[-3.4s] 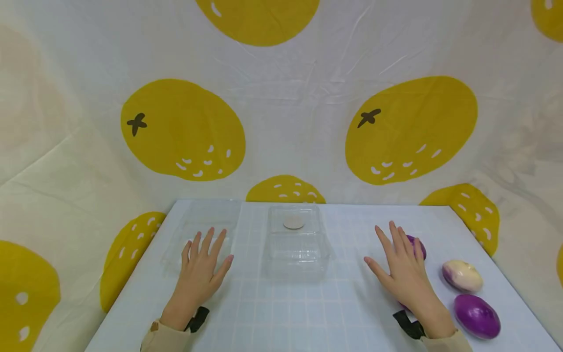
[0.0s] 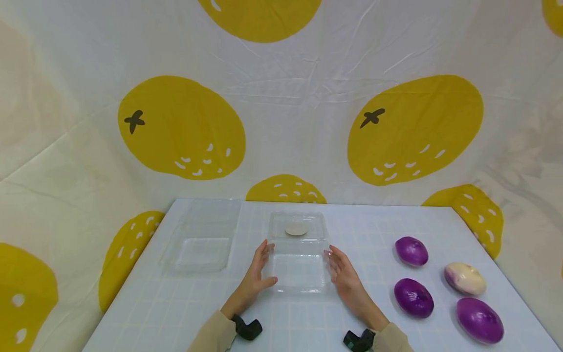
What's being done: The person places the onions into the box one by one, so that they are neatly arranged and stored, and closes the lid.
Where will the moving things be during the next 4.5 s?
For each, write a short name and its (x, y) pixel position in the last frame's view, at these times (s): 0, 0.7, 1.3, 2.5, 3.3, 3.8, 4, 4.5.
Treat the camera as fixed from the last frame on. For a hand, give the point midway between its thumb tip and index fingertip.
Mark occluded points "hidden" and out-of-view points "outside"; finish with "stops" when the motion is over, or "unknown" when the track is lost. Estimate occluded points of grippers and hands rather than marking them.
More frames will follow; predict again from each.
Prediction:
left hand: (271, 261) (273, 266) (277, 276) stops
right hand: (332, 265) (332, 268) (332, 266) (376, 246) (417, 267) (418, 276) (412, 280) (407, 294)

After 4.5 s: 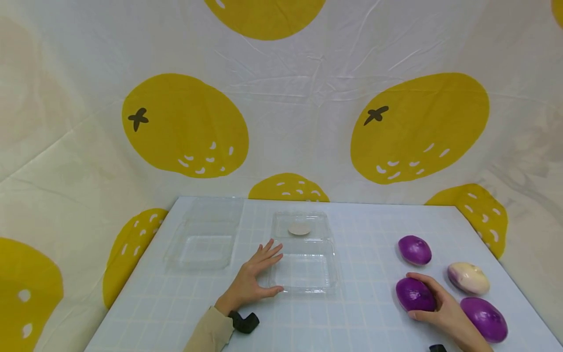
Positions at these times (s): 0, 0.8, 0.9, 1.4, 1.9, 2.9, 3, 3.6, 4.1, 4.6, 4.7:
dark purple onion: (416, 296) (412, 293) (409, 292) (395, 277) (386, 261) (351, 241) (347, 240) (317, 241) (302, 256) (296, 264) (294, 264)
right hand: (410, 293) (407, 292) (405, 291) (391, 276) (381, 262) (347, 242) (343, 241) (312, 242) (297, 257) (292, 265) (290, 265)

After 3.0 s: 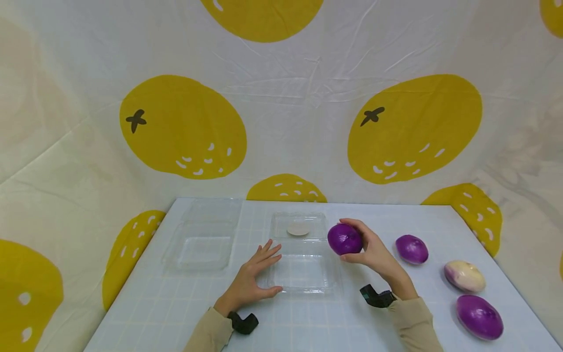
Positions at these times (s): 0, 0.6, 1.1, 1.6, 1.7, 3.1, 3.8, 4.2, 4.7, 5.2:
dark purple onion: (345, 240) (315, 241) (301, 256) (295, 264) (292, 264) (289, 261) stops
right hand: (341, 241) (310, 242) (296, 257) (291, 265) (288, 265) (289, 265) (289, 264) (292, 263) (313, 245) (360, 225)

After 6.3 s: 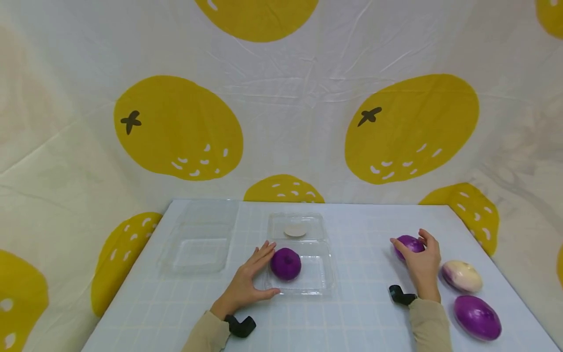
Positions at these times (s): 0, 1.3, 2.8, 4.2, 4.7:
small bright purple onion: (409, 248) (406, 244) (352, 235) (319, 260) (317, 266)
right hand: (411, 235) (408, 241) (346, 232) (311, 264) (307, 268)

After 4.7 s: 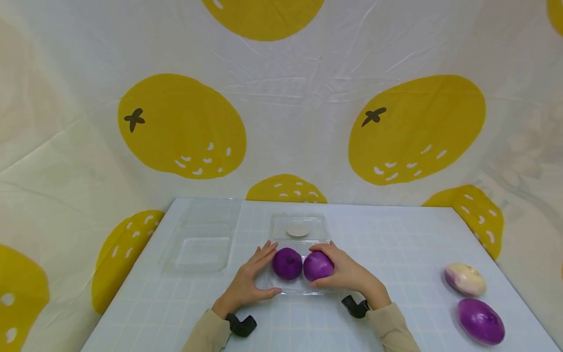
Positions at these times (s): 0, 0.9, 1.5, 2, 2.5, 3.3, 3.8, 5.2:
right hand: (309, 269) (307, 276) (314, 276) (314, 274) (328, 240) stops

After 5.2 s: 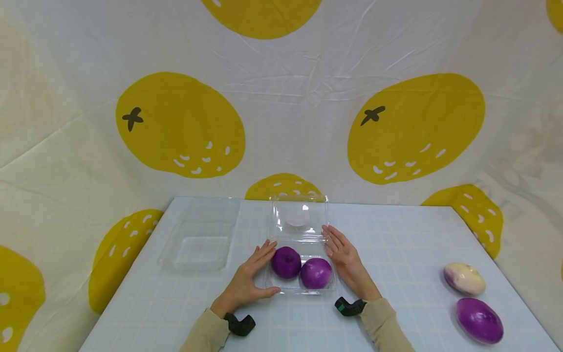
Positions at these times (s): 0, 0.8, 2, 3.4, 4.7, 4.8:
clear plastic clamshell box with oval label: (300, 254) (300, 254) (301, 263) stops
left hand: (277, 273) (277, 273) (271, 267) (260, 259) (268, 296) (270, 298)
right hand: (329, 241) (329, 243) (328, 249) (335, 248) (338, 293) (337, 296)

